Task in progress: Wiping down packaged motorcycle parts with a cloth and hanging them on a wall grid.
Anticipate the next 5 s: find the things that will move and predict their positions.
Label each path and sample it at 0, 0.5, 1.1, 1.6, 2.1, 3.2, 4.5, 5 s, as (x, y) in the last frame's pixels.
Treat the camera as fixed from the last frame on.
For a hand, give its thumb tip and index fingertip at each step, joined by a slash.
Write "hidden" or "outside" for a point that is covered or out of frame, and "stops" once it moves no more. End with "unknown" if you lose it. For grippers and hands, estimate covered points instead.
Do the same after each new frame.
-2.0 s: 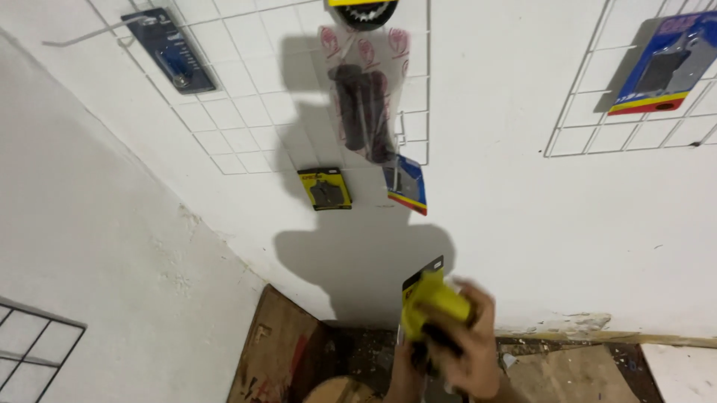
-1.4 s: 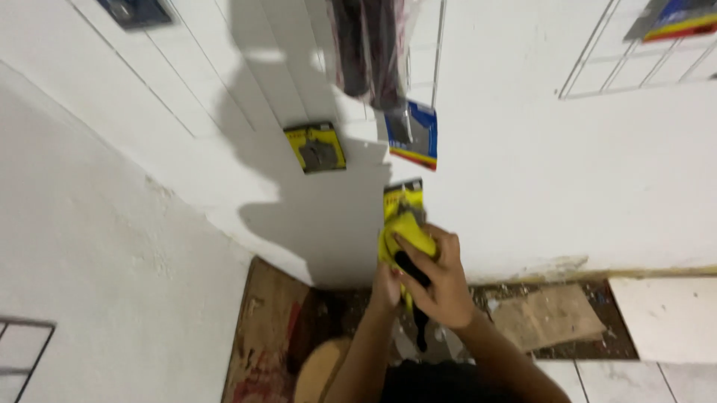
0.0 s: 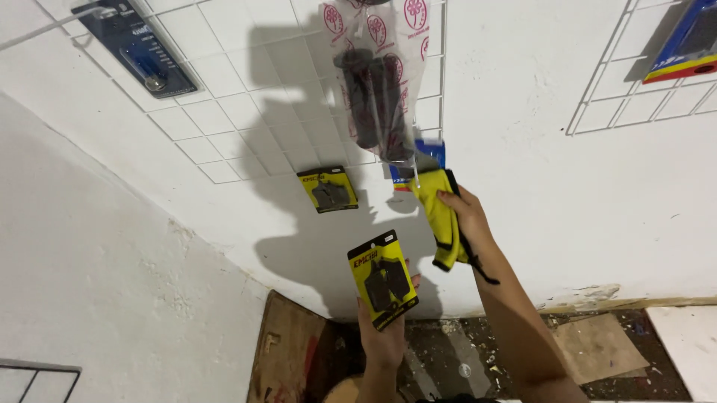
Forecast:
yellow and black brake pad package: (382, 280) (377, 277) (414, 300) (420, 277) (428, 314) (422, 307) (414, 301) (411, 302)
yellow cloth with black trim: (441, 215) (459, 213) (435, 265) (412, 301) (425, 289) (446, 291) (431, 300) (449, 281)
left hand: (389, 299)/(388, 271) (366, 292)/(381, 263) (423, 339)/(422, 304) (422, 338)/(418, 298) (433, 336)/(426, 312) (424, 341)/(420, 312) (426, 342)/(411, 319) (408, 329)/(405, 313)
right hand: (442, 198)/(433, 194) (461, 199)/(459, 185) (429, 287)/(419, 265) (417, 321)/(409, 290) (424, 302)/(415, 278) (450, 316)/(430, 299) (441, 318)/(422, 297) (450, 304)/(433, 278)

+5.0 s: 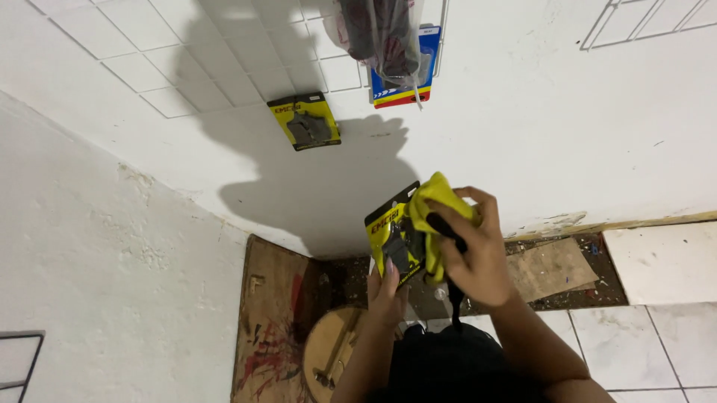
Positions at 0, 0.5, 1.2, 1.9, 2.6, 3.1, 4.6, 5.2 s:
yellow and black brake pad package: (395, 237) (388, 233) (400, 234) (388, 228) (393, 220) (395, 220) (393, 219) (397, 225)
yellow cloth with black trim: (439, 215) (427, 234) (441, 219) (430, 230) (415, 258) (419, 252) (414, 248) (416, 261)
left hand: (393, 264)/(389, 249) (391, 258)/(394, 242) (395, 262)/(407, 249) (408, 271)/(387, 247) (383, 261)/(399, 261) (382, 261)/(400, 246) (383, 260)/(395, 237) (380, 260)/(402, 257)
right hand: (440, 238)/(423, 212) (431, 248)/(415, 221) (441, 236)/(431, 206) (437, 251)/(421, 224) (426, 269)/(404, 255) (430, 271)/(409, 251) (416, 266)/(403, 235) (412, 276)/(405, 254)

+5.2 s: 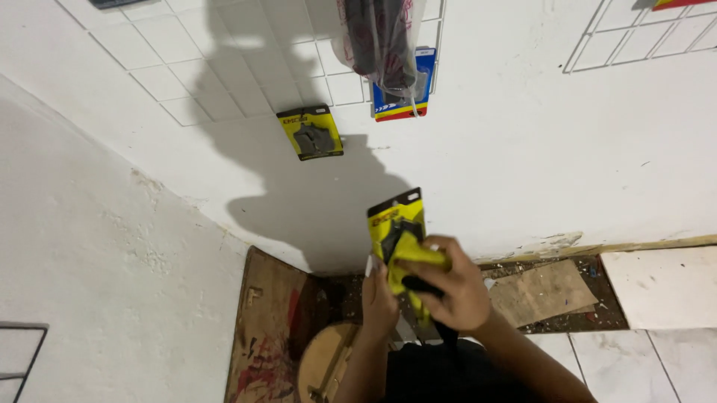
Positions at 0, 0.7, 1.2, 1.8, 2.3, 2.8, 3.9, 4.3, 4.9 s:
yellow and black brake pad package: (398, 232) (389, 231) (388, 228) (395, 217) (404, 221) (409, 223) (399, 219) (415, 221) (426, 218)
yellow cloth with black trim: (416, 264) (410, 263) (407, 268) (464, 232) (448, 201) (449, 205) (448, 233) stops
left hand: (379, 265)/(401, 263) (373, 263)/(391, 252) (365, 262)/(391, 250) (386, 245)/(390, 227) (401, 247)/(405, 229) (409, 247)/(411, 228) (398, 249)/(403, 233) (406, 252)/(419, 240) (420, 262)/(425, 240)
right hand: (411, 279)/(405, 257) (401, 281)/(398, 266) (397, 288)/(395, 273) (468, 226)/(469, 189) (448, 216)/(454, 185) (451, 221)/(437, 200) (450, 250)/(437, 233) stops

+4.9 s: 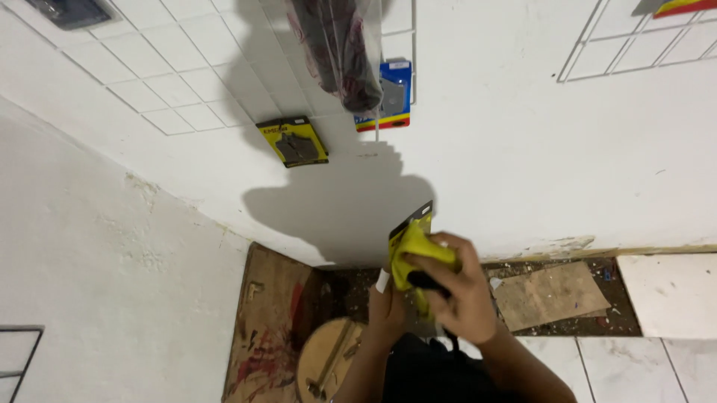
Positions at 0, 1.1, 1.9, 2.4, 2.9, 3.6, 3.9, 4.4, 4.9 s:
yellow and black brake pad package: (408, 241) (411, 250) (406, 249) (392, 246) (388, 246) (388, 245) stops
yellow cloth with black trim: (421, 255) (438, 247) (431, 251) (427, 255) (424, 257) (424, 256) (416, 260) (417, 255) (409, 260)
left hand: (400, 284)/(406, 262) (406, 288)/(407, 257) (403, 288)/(406, 260) (387, 279)/(396, 263) (384, 277)/(394, 260) (384, 275)/(396, 261) (379, 271)/(391, 257) (387, 273)/(398, 262) (383, 269)/(395, 263)
right hand: (420, 279)/(410, 255) (437, 263)/(425, 241) (433, 267)/(420, 242) (429, 269)/(415, 246) (426, 273)/(412, 250) (427, 271)/(414, 247) (418, 279)/(404, 257) (417, 272)/(404, 251) (410, 276)/(399, 258)

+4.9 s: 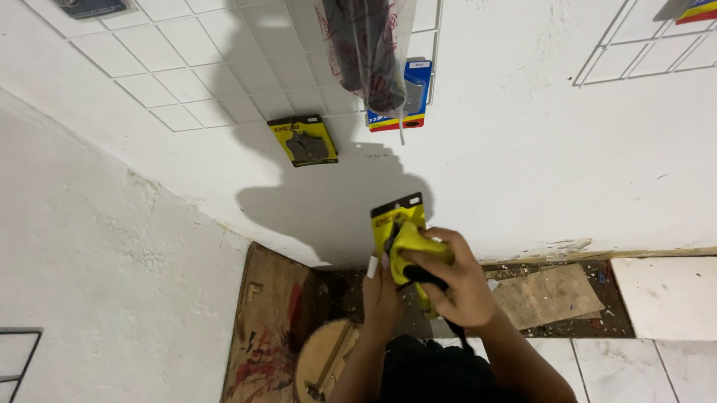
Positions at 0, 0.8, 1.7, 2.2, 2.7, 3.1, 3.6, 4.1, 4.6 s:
yellow cloth with black trim: (417, 255) (422, 249) (417, 267) (417, 270) (414, 270) (415, 269) (422, 259) (434, 246) (439, 244)
left hand: (389, 263)/(400, 258) (390, 262)/(404, 256) (375, 255)/(403, 269) (375, 254)/(397, 246) (372, 263)/(382, 249) (381, 262)/(401, 260) (384, 270)/(386, 257) (383, 263)/(400, 253) (384, 263)/(404, 254)
right hand: (417, 271)/(407, 253) (420, 266)/(410, 248) (422, 281)/(409, 267) (423, 282)/(406, 269) (419, 282)/(401, 268) (422, 275)/(408, 260) (420, 274)/(403, 255) (433, 260)/(419, 238) (440, 258)/(428, 236)

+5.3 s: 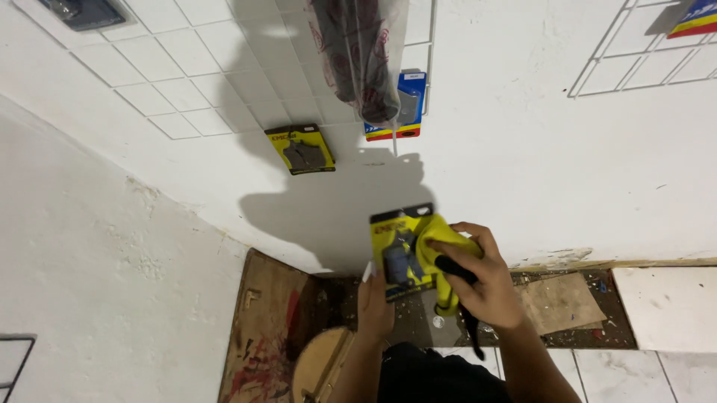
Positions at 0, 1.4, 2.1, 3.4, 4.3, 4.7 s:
yellow and black brake pad package: (402, 252) (395, 245) (382, 235) (388, 239) (395, 255) (394, 255)
yellow cloth with black trim: (445, 254) (455, 265) (426, 278) (470, 263) (446, 261) (440, 258)
left hand: (377, 272)/(394, 260) (391, 267)/(393, 253) (385, 260)/(372, 236) (387, 257)/(376, 241) (404, 276)/(403, 260) (404, 277)/(406, 262)
right hand: (444, 272)/(433, 246) (455, 280)/(443, 258) (424, 285)/(420, 271) (472, 264)/(467, 244) (445, 273)/(433, 250) (443, 276)/(429, 248)

